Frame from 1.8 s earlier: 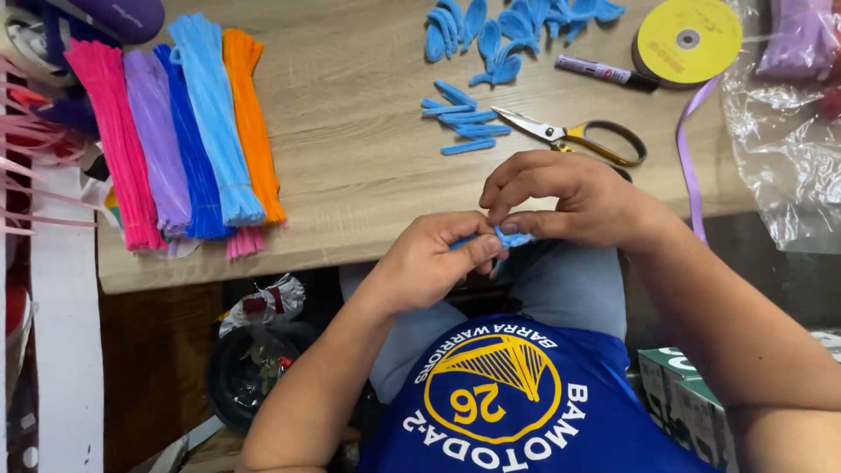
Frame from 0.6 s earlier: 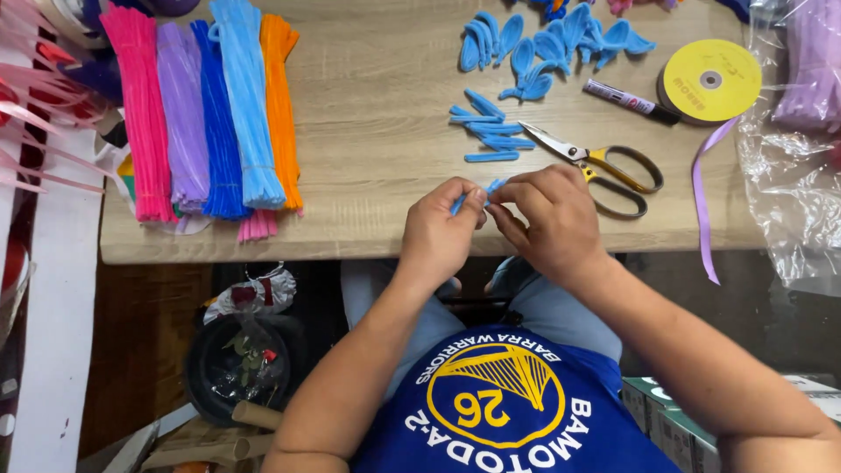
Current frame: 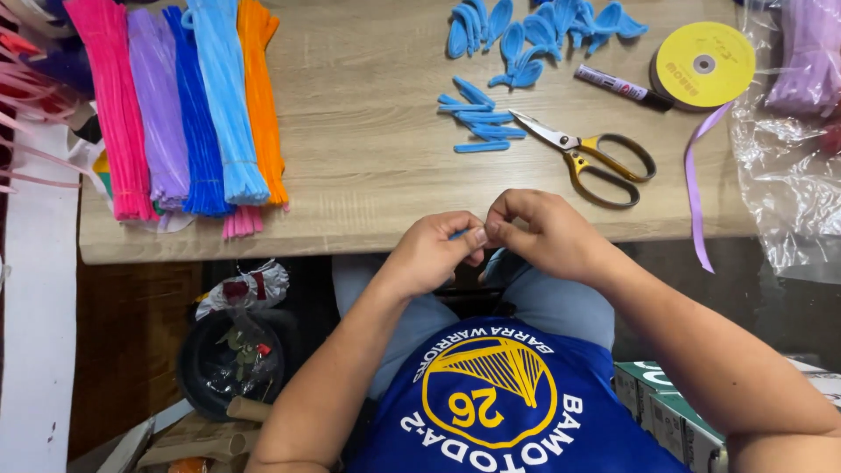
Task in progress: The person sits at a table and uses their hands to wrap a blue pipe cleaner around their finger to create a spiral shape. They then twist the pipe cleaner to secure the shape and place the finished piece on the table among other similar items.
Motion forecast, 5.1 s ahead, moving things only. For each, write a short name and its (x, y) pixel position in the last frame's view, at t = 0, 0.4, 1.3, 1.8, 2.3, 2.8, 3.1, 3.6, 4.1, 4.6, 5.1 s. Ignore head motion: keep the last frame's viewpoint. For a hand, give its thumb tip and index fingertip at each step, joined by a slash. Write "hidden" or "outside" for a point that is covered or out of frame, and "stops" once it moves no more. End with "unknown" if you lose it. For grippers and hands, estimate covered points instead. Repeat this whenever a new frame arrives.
light blue pipe cleaner petal: (465, 234) (475, 240) (502, 254) (491, 238) (502, 243) (505, 254) (505, 260) (502, 269) (500, 261) (504, 256) (515, 276)
left hand: (479, 232)/(487, 242) (483, 235)/(486, 243) (510, 249)/(508, 258) (494, 235)/(495, 246) (499, 238)/(495, 245) (499, 255)/(498, 255) (501, 261)/(495, 260) (500, 271)/(496, 271) (496, 262)/(489, 263) (502, 256)/(491, 262) (505, 277)/(499, 273)
right hand: (490, 229)/(494, 229) (492, 230)/(494, 231) (514, 252)/(522, 255) (507, 248)/(508, 231) (508, 242)/(516, 252) (513, 257)/(510, 270) (514, 263)/(519, 289) (511, 260)/(515, 285) (504, 264)/(513, 269) (510, 258)/(510, 282) (521, 276)/(519, 300)

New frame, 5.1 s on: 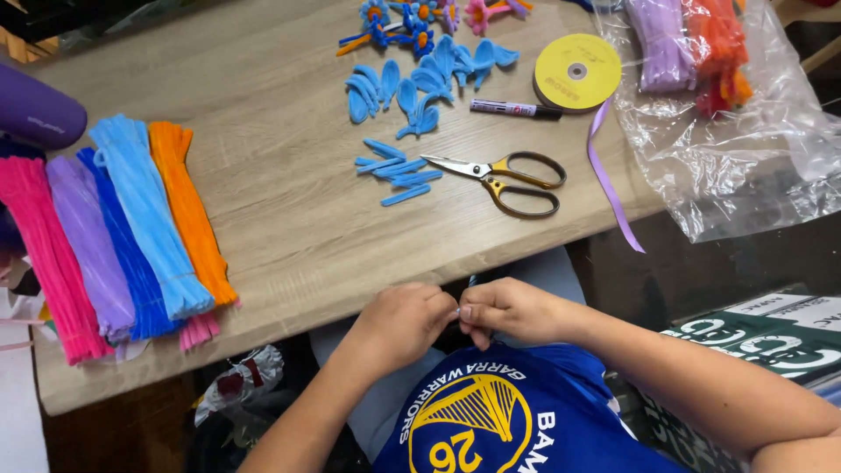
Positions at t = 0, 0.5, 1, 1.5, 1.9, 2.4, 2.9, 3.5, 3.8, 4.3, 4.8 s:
light blue pipe cleaner petal: (459, 311) (418, 265) (397, 264) (420, 274) (412, 258) (412, 281) (422, 270) (466, 220) (511, 134) (463, 94) hidden
left hand: (450, 315)/(445, 312) (431, 271)/(426, 263) (416, 260)/(448, 235) (268, 223)/(250, 161) (427, 269)/(435, 225) (427, 268)/(455, 254) (435, 285)/(420, 244) (373, 254)/(370, 227) (341, 252)/(339, 236) (341, 247)/(344, 236) (349, 238)/(348, 230)
right hand: (462, 311)/(467, 334) (435, 275)/(430, 286) (406, 273)/(405, 298) (431, 285)/(431, 310) (429, 273)/(422, 293) (422, 288)/(421, 312) (435, 283)/(429, 301) (470, 233)/(467, 231) (509, 160)/(506, 154) (466, 129)/(462, 121) (469, 173)/(463, 163)

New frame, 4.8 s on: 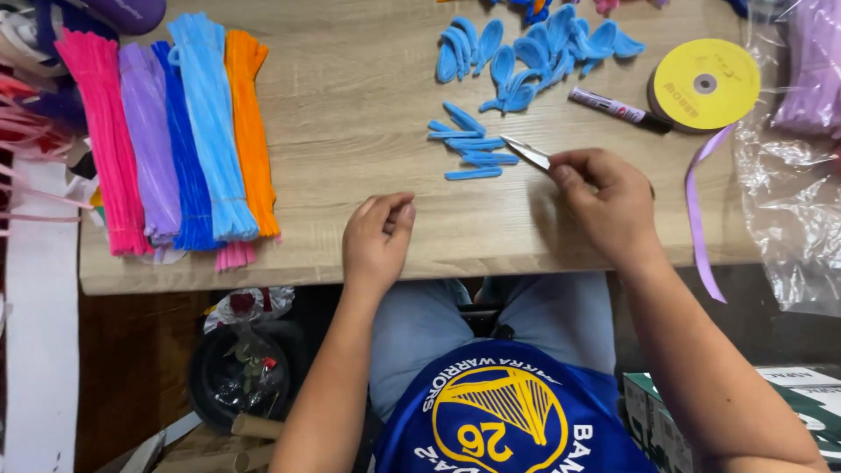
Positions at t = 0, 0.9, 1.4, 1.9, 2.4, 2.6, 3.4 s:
short light blue pipe cleaner pieces: (463, 118) (456, 119) (473, 129) (497, 201) (495, 218) stops
left hand: (412, 206)/(412, 197) (433, 140)/(438, 129) (434, 143)/(421, 108) (468, 204)/(474, 202) (467, 226)/(469, 218) (465, 230)/(466, 224) (468, 233)/(473, 227)
right hand: (559, 170)/(554, 158) (470, 126)/(477, 122) (497, 140)/(495, 137) (500, 203)/(497, 193) (497, 218)/(494, 209) stops

